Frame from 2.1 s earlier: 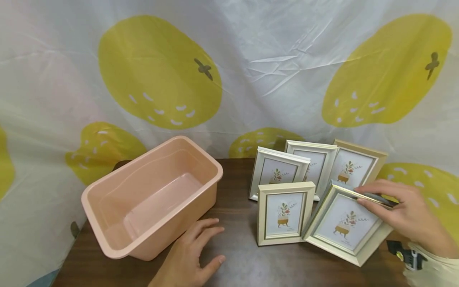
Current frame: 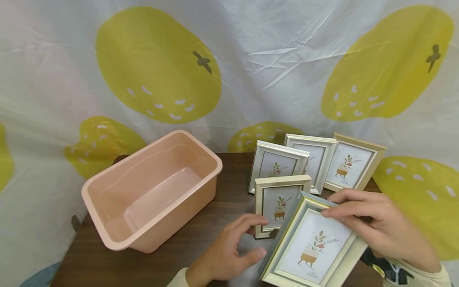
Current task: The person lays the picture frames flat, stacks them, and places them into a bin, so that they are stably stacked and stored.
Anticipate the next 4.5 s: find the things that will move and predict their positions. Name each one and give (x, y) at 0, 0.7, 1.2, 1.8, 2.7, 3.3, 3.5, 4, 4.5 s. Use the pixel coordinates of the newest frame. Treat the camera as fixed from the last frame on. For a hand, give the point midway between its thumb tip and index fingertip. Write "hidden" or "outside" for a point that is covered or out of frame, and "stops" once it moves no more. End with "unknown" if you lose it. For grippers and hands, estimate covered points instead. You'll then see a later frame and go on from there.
pale gold picture frame with grey sides: (316, 248) (298, 237) (280, 236) (261, 240) (244, 256) (240, 262) stops
left hand: (267, 229) (268, 235) (248, 231) (222, 225) (211, 230) (214, 236) (214, 233) stops
right hand: (328, 211) (312, 200) (300, 202) (291, 214) (277, 242) (273, 250) (272, 246) (269, 246) (269, 241)

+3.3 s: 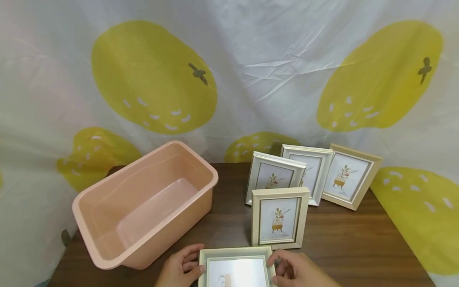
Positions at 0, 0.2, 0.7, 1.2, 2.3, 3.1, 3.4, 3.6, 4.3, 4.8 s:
cream wooden picture frame: (278, 218) (278, 218) (278, 218) (278, 218) (278, 218) (278, 218) (279, 217) (279, 216) (284, 217) (287, 213)
right hand: (270, 264) (269, 260) (267, 259) (267, 255) (278, 213) (280, 189) (281, 191) (281, 192) (282, 192) (291, 191)

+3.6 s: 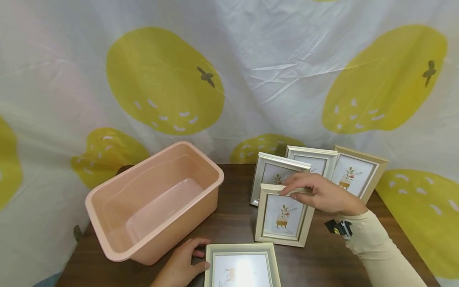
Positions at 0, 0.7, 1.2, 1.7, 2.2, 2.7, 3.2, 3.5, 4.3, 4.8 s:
cream wooden picture frame: (283, 216) (288, 217) (291, 213) (286, 210) (273, 220) (266, 237) (270, 233) (272, 231) (267, 227) (264, 232)
left hand: (215, 247) (215, 247) (214, 245) (220, 233) (235, 206) (246, 212) (248, 220) (246, 219) (231, 223) (230, 226)
right hand: (286, 192) (287, 192) (295, 191) (300, 189) (298, 199) (294, 211) (300, 207) (303, 203) (298, 202) (294, 207)

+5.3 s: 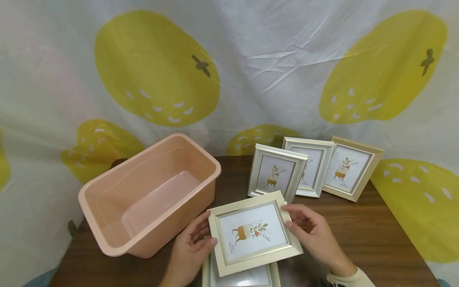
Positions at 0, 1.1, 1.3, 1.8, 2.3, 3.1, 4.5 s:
cream wooden picture frame: (254, 233) (242, 254) (242, 257) (242, 263) stops
left hand: (219, 221) (212, 234) (212, 236) (213, 242) stops
right hand: (284, 211) (273, 239) (272, 241) (271, 248) (271, 248) (279, 206) (276, 149)

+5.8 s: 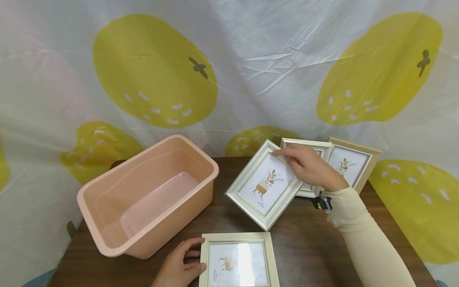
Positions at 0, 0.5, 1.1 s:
white picture frame with gold trim: (267, 185) (269, 187) (265, 210)
right hand: (279, 155) (286, 157) (287, 176)

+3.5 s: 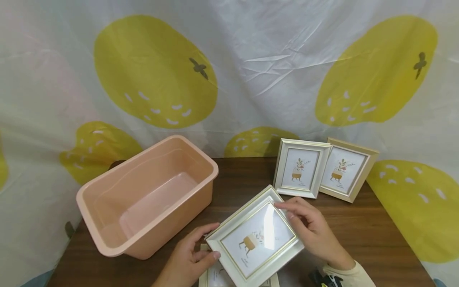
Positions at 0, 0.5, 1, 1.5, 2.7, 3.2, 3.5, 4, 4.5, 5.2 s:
white picture frame with gold trim: (256, 239) (252, 241) (251, 244) (245, 253) (238, 264) stops
left hand: (224, 233) (220, 235) (219, 236) (211, 234) stops
right hand: (281, 206) (279, 211) (279, 216) (274, 231) (266, 246) (268, 248) (271, 241) (281, 216) (292, 184) (300, 145)

